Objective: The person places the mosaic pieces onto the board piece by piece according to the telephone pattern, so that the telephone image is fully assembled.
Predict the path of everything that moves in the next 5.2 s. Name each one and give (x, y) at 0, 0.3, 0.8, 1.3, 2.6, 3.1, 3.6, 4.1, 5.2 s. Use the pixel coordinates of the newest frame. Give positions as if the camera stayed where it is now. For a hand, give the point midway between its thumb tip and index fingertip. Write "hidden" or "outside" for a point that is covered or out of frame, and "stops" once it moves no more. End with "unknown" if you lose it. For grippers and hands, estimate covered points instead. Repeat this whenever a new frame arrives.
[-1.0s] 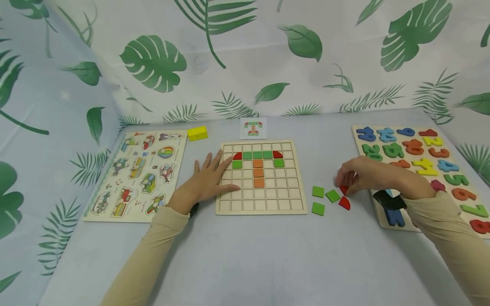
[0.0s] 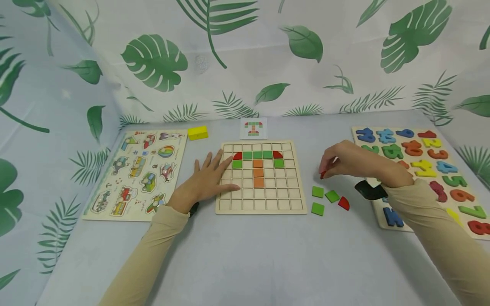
red quarter-circle tile: (322, 174) (292, 174) (271, 179) (270, 182) stops
red quarter-circle tile: (344, 203) (344, 203) (344, 203) (344, 203) (344, 203) (344, 203) (344, 203) (344, 203) (342, 193)
right hand: (329, 177) (299, 177) (278, 180) (275, 182) (274, 182) (282, 181) (324, 179) (347, 196) (345, 193)

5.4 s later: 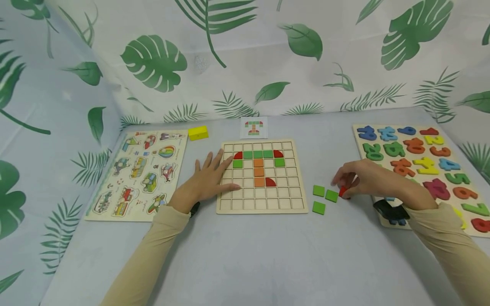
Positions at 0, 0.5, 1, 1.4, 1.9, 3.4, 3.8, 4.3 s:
red quarter-circle tile: (343, 191) (339, 185) (309, 169) (270, 171) (249, 180) (249, 184) stops
right hand: (345, 191) (343, 188) (312, 173) (278, 175) (257, 180) (254, 183) stops

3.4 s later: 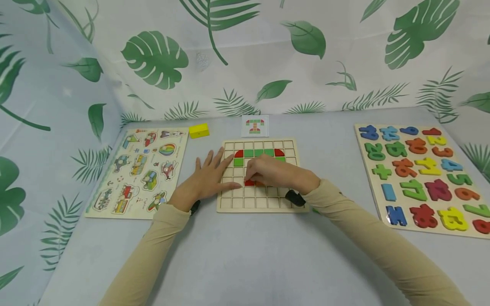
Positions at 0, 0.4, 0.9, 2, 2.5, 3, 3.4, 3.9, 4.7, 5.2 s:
green square tile: (320, 190) (320, 190) (320, 190) (320, 190) (320, 190) (320, 191) (305, 186) (259, 179) (249, 191) (249, 191)
right hand: (255, 182) (255, 183) (257, 183) (324, 192) (325, 192) (325, 194) (311, 187) (265, 178) (254, 190) (254, 191)

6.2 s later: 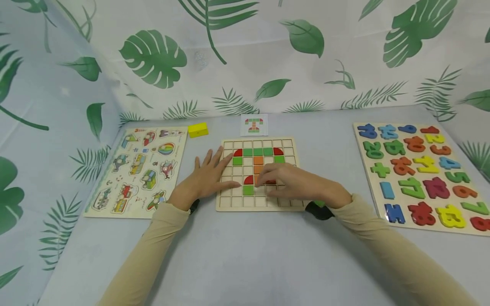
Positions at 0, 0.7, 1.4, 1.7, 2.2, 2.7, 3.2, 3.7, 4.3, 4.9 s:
green square tile: (331, 194) (331, 194) (331, 193) (331, 193) (332, 193) (312, 180) (276, 179) (262, 186) (262, 189) (260, 191)
right hand: (270, 193) (329, 192) (334, 195) (335, 195) (336, 196) (319, 181) (284, 178) (268, 186) (267, 188) (266, 190)

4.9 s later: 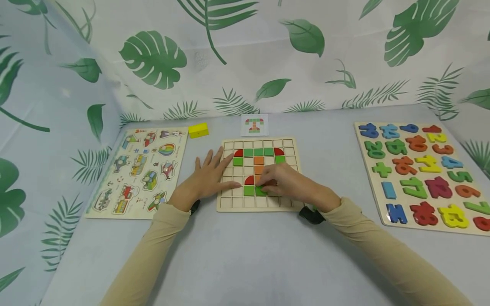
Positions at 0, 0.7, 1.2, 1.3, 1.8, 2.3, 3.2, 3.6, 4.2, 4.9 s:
green square tile: (319, 206) (319, 206) (319, 206) (319, 206) (319, 206) (319, 205) (311, 201) (285, 189) (273, 189) (273, 190)
right hand: (267, 191) (267, 191) (269, 194) (273, 195) (311, 202) (322, 209) (317, 203) (291, 187) (280, 187) (279, 189)

